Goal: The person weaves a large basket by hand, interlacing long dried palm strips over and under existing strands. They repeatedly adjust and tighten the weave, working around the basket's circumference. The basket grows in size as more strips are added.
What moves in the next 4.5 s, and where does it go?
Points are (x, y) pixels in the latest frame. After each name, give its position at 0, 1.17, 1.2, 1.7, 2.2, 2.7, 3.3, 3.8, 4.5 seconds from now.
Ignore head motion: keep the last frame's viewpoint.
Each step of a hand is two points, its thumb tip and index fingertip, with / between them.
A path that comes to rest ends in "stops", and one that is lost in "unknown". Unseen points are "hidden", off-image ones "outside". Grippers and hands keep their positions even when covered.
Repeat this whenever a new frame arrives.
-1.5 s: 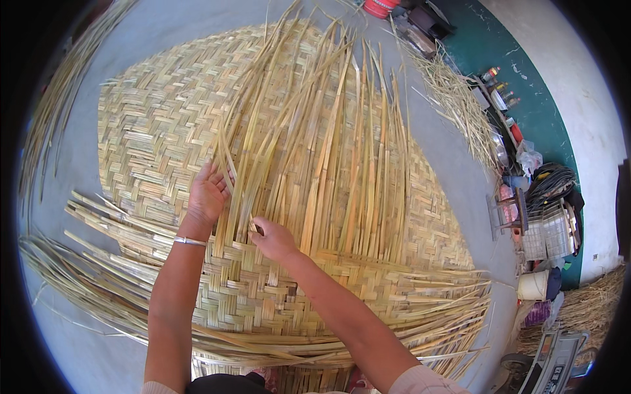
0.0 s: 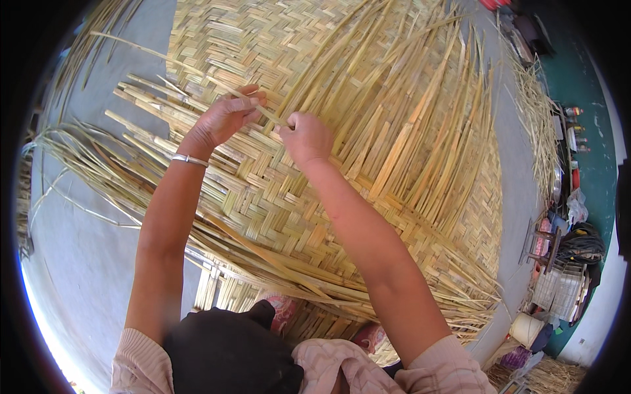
small bunch of pale palm strips: hidden hidden hidden hidden hidden hidden (193, 99) (179, 80) (197, 98)
left hand: (253, 99)/(259, 89) (289, 105)/(292, 102) (289, 105)/(291, 102) (295, 107)/(293, 108) (299, 105)/(298, 102) (295, 101)/(297, 100) (255, 63)/(265, 67) (209, 82)/(210, 84) (253, 122)/(240, 124)
right hand: (280, 130)/(289, 132) (295, 123)/(303, 122) (295, 123)/(303, 122) (295, 121)/(306, 122) (296, 123)/(305, 124) (291, 127)/(300, 125) (286, 133)/(288, 128) (293, 131)/(292, 122) (301, 176)/(293, 157)

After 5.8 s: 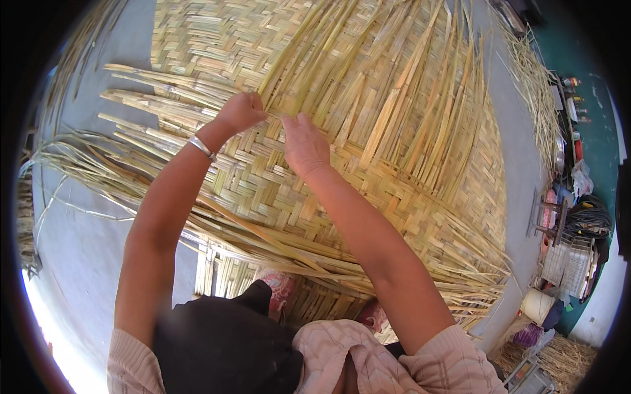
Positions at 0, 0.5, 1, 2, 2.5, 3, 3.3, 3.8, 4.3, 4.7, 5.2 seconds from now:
long dried palm strip: hidden hidden hidden (402, 175) (402, 175) (402, 175) (402, 175) (437, 205) (460, 222) (486, 238) (482, 224)
small bunch of pale palm strips: (192, 89) (175, 85) (186, 81) (187, 84) (187, 84) (187, 84) hidden hidden hidden hidden hidden
left hand: (262, 113)/(256, 110) (248, 94)/(237, 88) (250, 106)/(245, 89) (291, 110)/(292, 98) (295, 105)/(288, 98) (293, 106)/(284, 104) (285, 105)/(279, 100) (304, 118)/(298, 112) (380, 191)/(377, 181) (368, 184)/(367, 171) (367, 182)/(365, 167)
right hand: (289, 139)/(290, 121) (299, 138)/(286, 115) (298, 143)/(285, 119) (421, 244)/(422, 233) (413, 259)/(413, 248) (421, 248)/(416, 241) (453, 228)/(447, 223) (467, 216)/(463, 212) (490, 234)/(490, 232) (512, 255)/(510, 251) (507, 242)/(506, 237)

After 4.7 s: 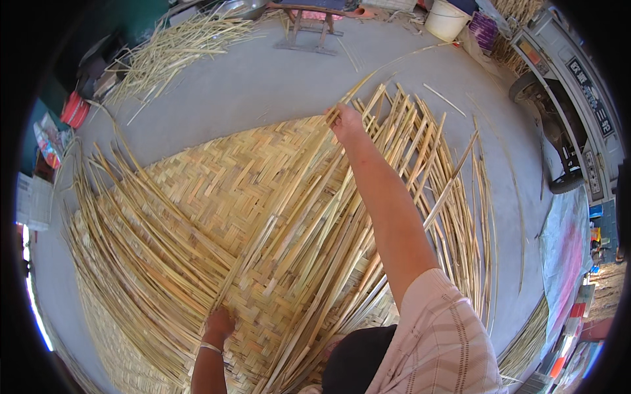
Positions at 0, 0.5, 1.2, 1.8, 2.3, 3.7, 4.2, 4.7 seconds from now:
long dried palm strip: (321, 136) (305, 141) (339, 99) (466, 57) (171, 73) hidden (257, 233) (235, 259)
right hand: (337, 104)/(332, 106) (314, 117)/(312, 116) (362, 71)/(355, 73) (502, 24)/(495, 20) (172, 129)/(177, 117) (191, 192)/(205, 185) (319, 153)/(317, 147) (225, 296)/(229, 297)

